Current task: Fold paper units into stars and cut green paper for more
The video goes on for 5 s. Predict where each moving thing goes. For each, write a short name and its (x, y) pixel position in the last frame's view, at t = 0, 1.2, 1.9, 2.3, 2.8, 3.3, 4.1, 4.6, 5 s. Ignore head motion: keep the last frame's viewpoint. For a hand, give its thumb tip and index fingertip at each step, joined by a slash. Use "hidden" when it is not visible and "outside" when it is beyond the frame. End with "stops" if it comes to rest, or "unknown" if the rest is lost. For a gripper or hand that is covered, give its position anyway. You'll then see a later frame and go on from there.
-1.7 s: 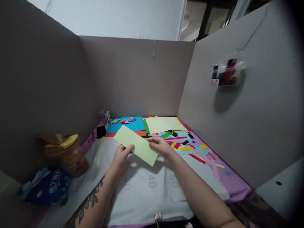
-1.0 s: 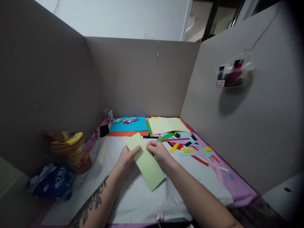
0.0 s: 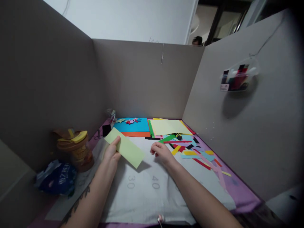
light green folded paper: (125, 148) (145, 145) (142, 146) (136, 142) (136, 147) (138, 147) (140, 143) (137, 146) (136, 146)
black and yellow utility knife: (178, 136) (178, 136) (178, 136) (176, 132) (189, 126) (170, 136) (168, 142) (165, 150) (162, 150)
left hand: (121, 137)/(122, 136) (136, 146)/(138, 149) (134, 145)/(131, 140) (128, 145)/(126, 140) (127, 144)/(125, 139) (143, 153)/(140, 142) (139, 148)/(137, 137) (141, 150)/(142, 144) (141, 148)/(141, 142)
right hand: (151, 149)/(151, 151) (159, 142)/(156, 144) (161, 137)/(160, 139) (177, 135)/(178, 131) (201, 127)/(201, 127) (173, 143)/(170, 134) (175, 149)/(170, 140) (174, 152)/(165, 145) (168, 151)/(159, 146)

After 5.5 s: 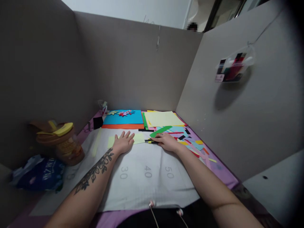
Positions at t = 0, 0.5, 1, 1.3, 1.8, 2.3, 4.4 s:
light green folded paper: (129, 139) (129, 139) (131, 139) (128, 142) (126, 147) stops
black and yellow utility knife: (153, 141) (152, 143) (152, 144) (152, 144) (150, 142) (149, 144) (134, 157)
left hand: (133, 140)/(134, 134) (133, 140)/(134, 134) (132, 140)/(133, 134) (124, 136)/(123, 136) (121, 146)/(127, 142) (121, 146)/(127, 142) (125, 144)/(127, 135)
right hand: (159, 143)/(151, 139) (161, 145)/(152, 140) (160, 146)/(152, 141) (161, 145)/(153, 140) (157, 142)/(150, 139) (157, 143)/(149, 141) (143, 155)/(135, 154)

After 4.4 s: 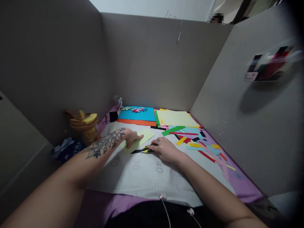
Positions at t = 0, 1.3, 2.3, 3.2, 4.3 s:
light green folded paper: (139, 141) (146, 132) (142, 132) stops
black and yellow utility knife: (146, 151) (174, 129) (167, 137) (162, 136) (161, 139)
left hand: (137, 138)/(139, 130) (147, 136)/(147, 134) (142, 138)/(141, 131) (141, 137)/(145, 131) (140, 139)/(146, 132)
right hand: (155, 151)/(147, 148) (181, 135)/(176, 128) (176, 140)/(168, 134) (168, 138)/(161, 133) (168, 142)/(160, 138)

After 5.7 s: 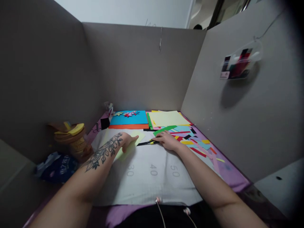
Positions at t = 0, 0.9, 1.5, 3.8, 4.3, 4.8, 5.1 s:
black and yellow utility knife: (152, 142) (145, 148) (157, 141) (141, 151) (137, 153) (143, 151) (159, 133)
left hand: (123, 154)/(138, 137) (125, 152)/(137, 136) (125, 151)/(136, 136) (130, 145)/(134, 135) unknown
right hand: (160, 141)/(151, 139) (153, 146)/(145, 145) (166, 141)/(156, 139) (149, 150)/(140, 148) (147, 152)/(138, 150) (154, 149)/(144, 147) (168, 137)/(161, 132)

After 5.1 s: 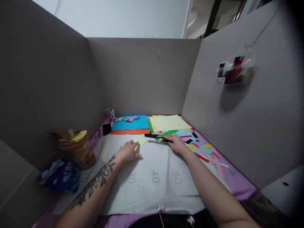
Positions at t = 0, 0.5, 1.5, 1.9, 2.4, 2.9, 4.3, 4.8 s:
light green folded paper: (136, 146) (137, 145) (137, 145) (132, 153) (132, 132) (139, 148) (135, 151) (135, 152)
black and yellow utility knife: (161, 138) (162, 141) (153, 144) (152, 142) (153, 137) (158, 146) (161, 148) (159, 150)
left hand: (139, 156)/(137, 144) (139, 154)/(136, 143) (140, 156)/(136, 140) (134, 142)/(130, 135) (129, 135)/(131, 132) (141, 157)/(143, 147) (140, 146)/(143, 141) (140, 145)/(143, 141)
right hand: (169, 142)/(162, 137) (170, 143)/(163, 139) (157, 146)/(151, 141) (156, 146)/(150, 140) (158, 142)/(152, 136) (165, 146)/(156, 143) (169, 149)/(161, 147) (169, 150)/(159, 149)

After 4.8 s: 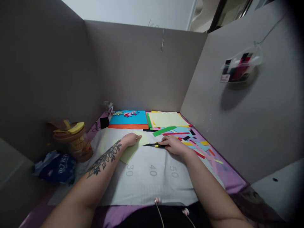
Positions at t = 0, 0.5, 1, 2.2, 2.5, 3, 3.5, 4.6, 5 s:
black and yellow utility knife: (157, 145) (158, 143) (155, 143) (149, 149) (144, 151) (136, 156) (139, 160) (180, 134) (180, 134)
left hand: (138, 140)/(141, 136) (134, 141)/(137, 137) (126, 147)/(138, 141) (127, 148)/(138, 140) (127, 147)/(138, 140) (128, 147)/(138, 140) (127, 147)/(137, 139) (132, 142)/(132, 143) (132, 139)/(131, 141)
right hand: (166, 146)/(157, 144) (167, 143)/(158, 140) (163, 144)/(154, 141) (158, 148)/(149, 147) (154, 150)/(144, 149) (145, 154)/(136, 154) (148, 156)/(137, 158) (148, 134)/(145, 137) (141, 143)/(142, 137)

